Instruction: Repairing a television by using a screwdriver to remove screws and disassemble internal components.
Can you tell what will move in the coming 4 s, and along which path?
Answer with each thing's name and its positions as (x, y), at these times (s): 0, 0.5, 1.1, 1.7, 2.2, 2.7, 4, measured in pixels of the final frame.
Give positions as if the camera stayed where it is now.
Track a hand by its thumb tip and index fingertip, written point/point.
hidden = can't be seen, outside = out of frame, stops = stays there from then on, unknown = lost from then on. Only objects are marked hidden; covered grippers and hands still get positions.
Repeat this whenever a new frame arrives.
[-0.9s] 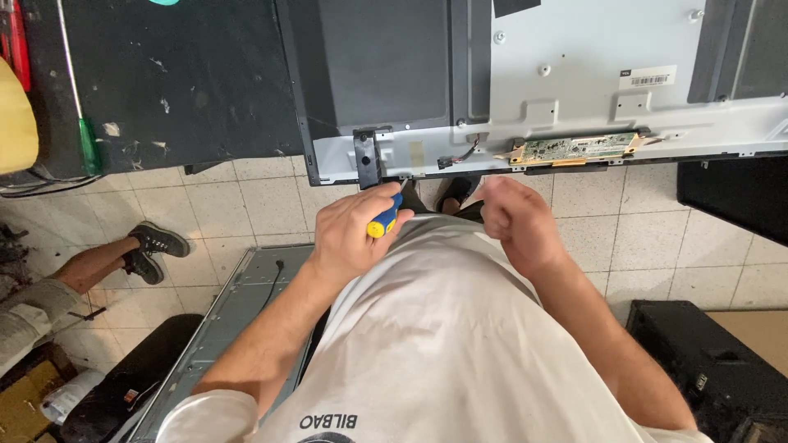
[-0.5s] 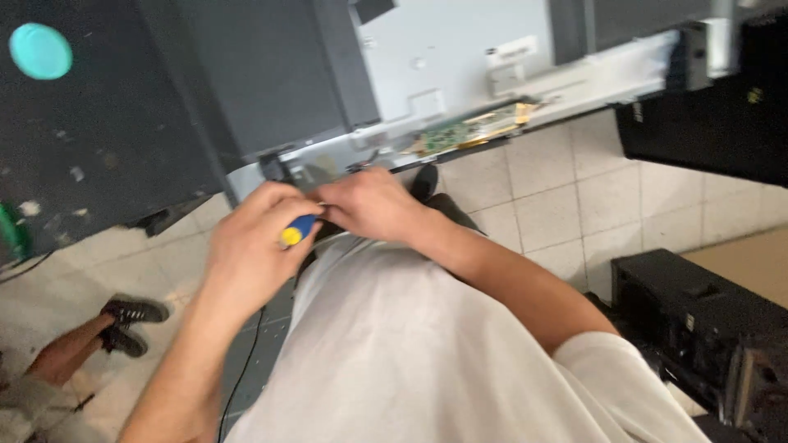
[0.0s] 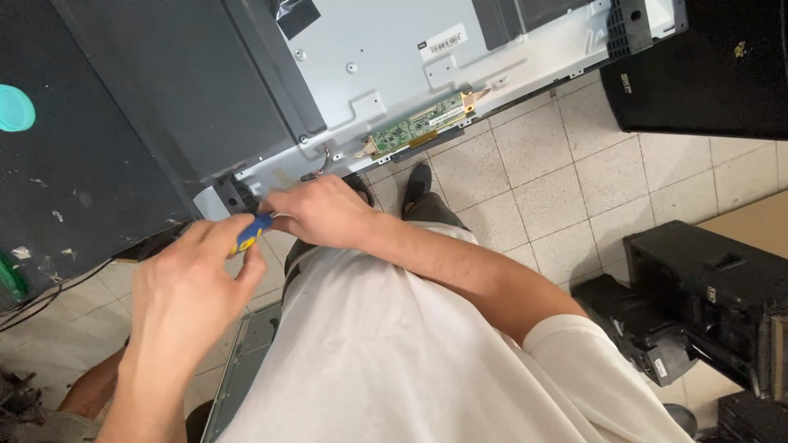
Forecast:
blue and yellow screwdriver: (255, 230) (258, 228) (251, 228) (249, 226) (243, 226) (237, 237) (259, 234)
left hand: (246, 245)/(244, 219) (245, 251)/(252, 225) (259, 240)/(235, 233) (252, 221)/(238, 230) (238, 226)/(227, 235) (235, 241)/(215, 242) (261, 249)/(265, 248)
right hand: (269, 222)/(279, 209) (273, 220)/(261, 210) (302, 208)/(309, 208) (295, 210)/(316, 213) (289, 225)/(295, 218) (294, 192)/(288, 204) (289, 200)/(279, 205)

